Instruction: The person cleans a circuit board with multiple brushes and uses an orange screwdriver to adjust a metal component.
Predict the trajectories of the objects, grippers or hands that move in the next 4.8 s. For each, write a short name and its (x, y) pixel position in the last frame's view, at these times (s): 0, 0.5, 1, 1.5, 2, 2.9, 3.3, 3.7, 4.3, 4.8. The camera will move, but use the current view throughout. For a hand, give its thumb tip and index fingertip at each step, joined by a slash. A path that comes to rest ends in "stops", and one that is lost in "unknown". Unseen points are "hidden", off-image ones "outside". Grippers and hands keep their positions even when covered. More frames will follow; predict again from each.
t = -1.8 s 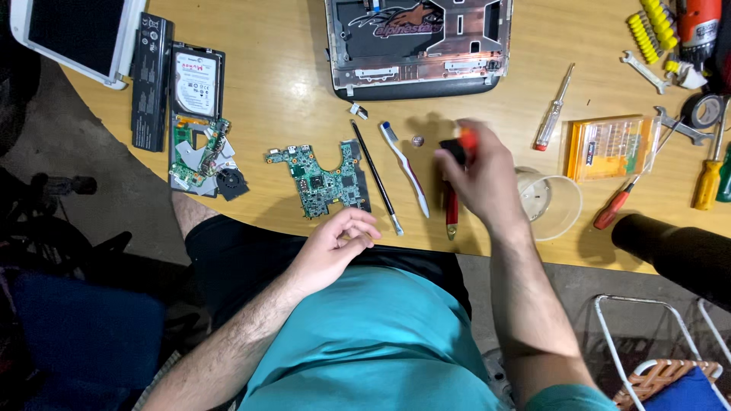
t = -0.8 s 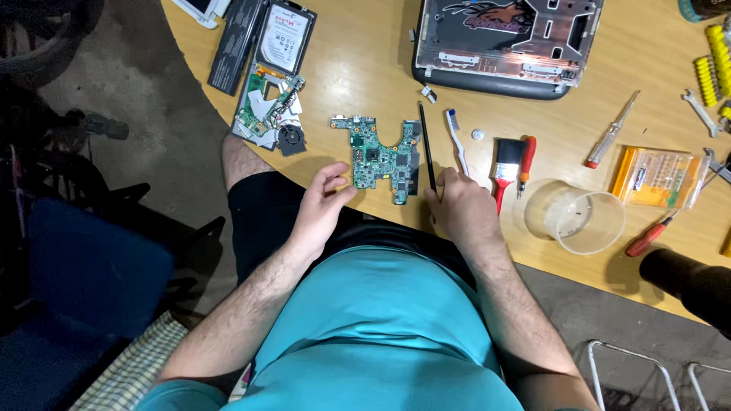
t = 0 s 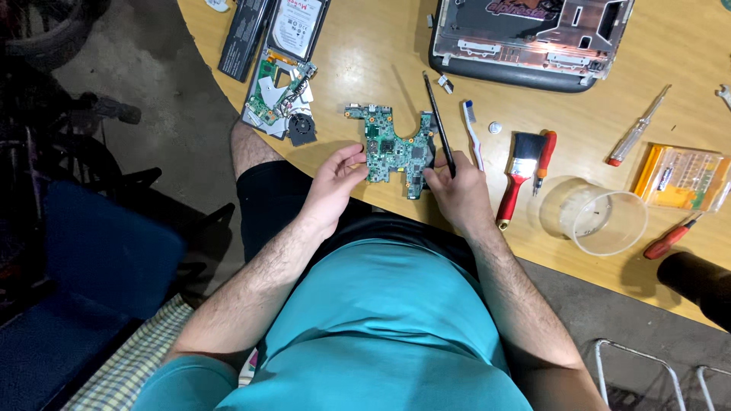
green laptop motherboard: (396, 152) (396, 178) (376, 202) (405, 244) (413, 256) stops
thin black paintbrush: (442, 135) (470, 142) (443, 164) (437, 159) stops
white and pink toothbrush: (476, 144) (476, 144) (476, 144) (474, 145) (515, 150) (434, 268) (437, 263) (430, 263) (438, 263) (440, 259)
left hand: (369, 171)/(360, 148) (379, 202)/(379, 168) (358, 212)/(364, 187) (384, 261)/(393, 233) (381, 265)/(396, 243) (388, 272)/(403, 250) (385, 267)/(403, 258) (390, 270)/(407, 249) (391, 273)/(406, 255) (389, 273)/(406, 260)
right hand: (428, 172)/(438, 167) (434, 190)/(441, 181) (451, 183)/(454, 166) (474, 203)/(470, 158) (514, 150)/(516, 150) (450, 278)/(440, 266) (462, 274)/(442, 255) (454, 273)/(435, 256) (460, 270)/(450, 259) (467, 263)/(454, 257)

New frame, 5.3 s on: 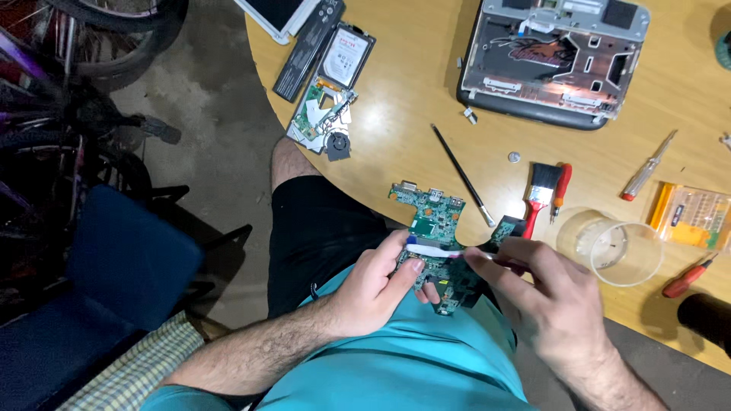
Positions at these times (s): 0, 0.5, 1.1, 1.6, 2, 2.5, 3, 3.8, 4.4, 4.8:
green laptop motherboard: (445, 252) (437, 255) (438, 262) (440, 265) (438, 263) (438, 266) (438, 268) (429, 264) (433, 289) (436, 293)
thin black paintbrush: (463, 175) (463, 175) (463, 175) (463, 175) (463, 175) (463, 175) (463, 175) (463, 175) (481, 191) (580, 307)
white and pink toothbrush: (461, 255) (451, 253) (447, 266) (441, 267) (450, 259) (447, 270) (448, 269) (497, 176) (491, 183) (491, 183)
left hand: (423, 263)/(436, 253) (413, 265)/(427, 252) (415, 274)/(422, 268) (417, 275)/(425, 272) (416, 273)/(428, 262) (416, 276)/(426, 272) (417, 280)/(417, 282) (405, 277)/(419, 262) (406, 302)/(419, 302) (417, 310)/(402, 314)
right hand: (486, 267)/(474, 253) (475, 273)/(472, 255) (490, 289)/(464, 276) (489, 292)/(461, 275) (484, 272)/(466, 263) (484, 285)/(462, 272) (484, 290)/(463, 275) (492, 190)/(494, 185) (485, 204)/(490, 195) (506, 338)/(502, 337)

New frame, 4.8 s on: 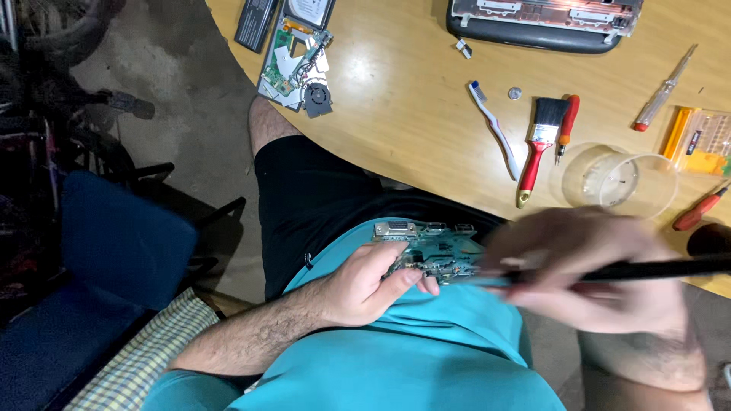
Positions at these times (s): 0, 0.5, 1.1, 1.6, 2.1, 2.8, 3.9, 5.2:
green laptop motherboard: (436, 253) (423, 241) (420, 231) (425, 222) (418, 248) (421, 254) (425, 259) (424, 260)
thin black paintbrush: (628, 271) (570, 182) (578, 150) (566, 205) (504, 195) (498, 192) (503, 200) (495, 200)
left hand: (417, 273)/(401, 278) (414, 262)/(423, 258) (416, 255)/(429, 245) (403, 236)/(413, 204) (409, 247)/(418, 206) (409, 259)/(417, 245) (414, 263)/(430, 249) (412, 266)/(429, 242)
right hand: (518, 300)/(513, 300) (451, 250)/(465, 232) (452, 236)/(456, 223) (521, 244)/(544, 224) (441, 227)/(429, 222) (423, 233)/(416, 235) (427, 241)/(419, 248) (439, 241)/(427, 250)

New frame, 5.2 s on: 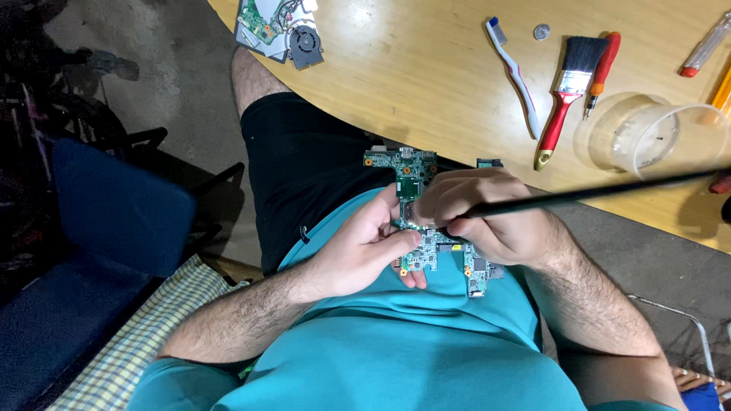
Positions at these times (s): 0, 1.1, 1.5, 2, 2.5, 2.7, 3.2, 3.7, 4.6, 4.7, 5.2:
green laptop motherboard: (431, 235) (444, 217) (440, 211) (439, 198) (426, 175) (417, 170) (409, 168) (403, 171) (400, 170) (408, 174) (394, 169)
thin black paintbrush: (577, 196) (505, 79) (451, 74) stops
wide red-handled paintbrush: (567, 95) (567, 95) (567, 95) (571, 92) (635, 186) (468, 288) (424, 292) (418, 295) (430, 288) (451, 271) (607, 184)
left hand: (417, 243)/(437, 215) (418, 240)/(433, 186) (419, 243)/(428, 174) (418, 230)/(425, 168) (412, 213)/(381, 218) (410, 218)/(379, 215) (397, 231)/(368, 220) (399, 211)/(363, 225) (394, 214)/(359, 226) (392, 224)/(356, 230) (384, 209)/(377, 172)
right hand: (450, 222)/(435, 230) (490, 102)/(501, 73) (452, 113)/(462, 84) (553, 125)/(576, 114) outside (538, 336)/(595, 358) (483, 348)/(517, 360) (474, 322)/(525, 347) (498, 340)/(526, 348) (497, 323)/(548, 343) (714, 258)/(718, 272)

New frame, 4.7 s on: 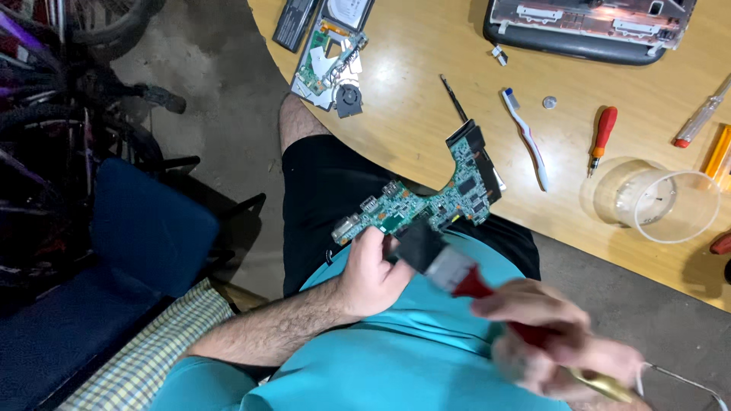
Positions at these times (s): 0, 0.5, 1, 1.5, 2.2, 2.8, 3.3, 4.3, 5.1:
green laptop motherboard: (429, 209) (421, 201) (442, 225) (440, 222) (443, 210) (445, 214) (446, 215) (446, 221) (439, 221)
wide red-handled paintbrush: (472, 282) (601, 220) (579, 142) (579, 142) (592, 130) (587, 135) stops
silver coin cell battery: (549, 103) (549, 103) (549, 103) (549, 103) (549, 103) (552, 141) (556, 183) (515, 227) (433, 230)
left hand: (412, 252)/(380, 255) (411, 235)/(406, 203) (430, 252)/(424, 189) (419, 249)/(424, 218) (428, 234)/(430, 185) (426, 237)/(429, 196) (418, 242)/(422, 199) (425, 243)/(431, 194) (427, 253)/(436, 217)
right hand: (510, 337)/(555, 346) (692, 285)/(696, 296) (556, 187)/(545, 181) (560, 183)/(549, 173) (568, 144)/(565, 134) (553, 105)/(550, 105) (554, 190)/(559, 168) (503, 242)/(513, 219) (446, 234)/(444, 236)

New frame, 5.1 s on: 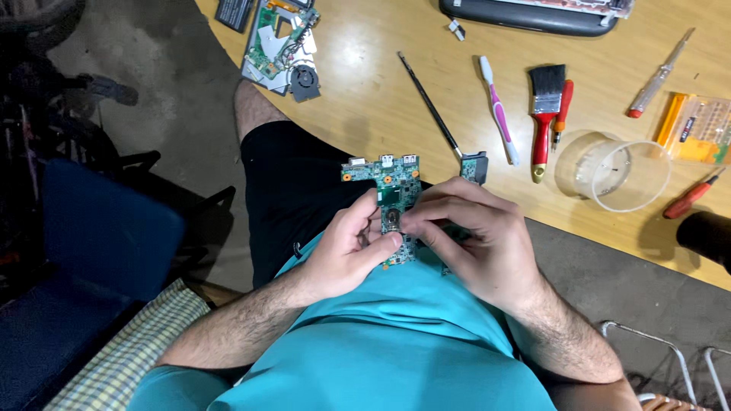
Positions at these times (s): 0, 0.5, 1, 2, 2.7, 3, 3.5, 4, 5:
green laptop motherboard: (405, 205) (399, 198) (396, 197) (405, 215) (420, 221) (423, 215) (413, 208) stops
silver coin cell battery: (394, 217) (390, 217) (387, 218) hidden (389, 226) (389, 220) (380, 211) (373, 208) hidden
left hand: (395, 239)/(403, 201) (391, 233)/(392, 219) (400, 234)/(387, 227) (391, 240)/(371, 245) (383, 226)/(381, 238) (384, 221)/(394, 222) (377, 208)/(398, 197) (375, 206)/(393, 183) (379, 212)/(399, 190)
right hand: (409, 220)/(406, 222) (398, 212)/(391, 217) (394, 217)/(388, 216) (395, 233)/(405, 233) (487, 196)/(504, 153) (474, 212)/(464, 201) (470, 205)/(455, 193) (465, 230)/(448, 194) (443, 234)/(450, 191)

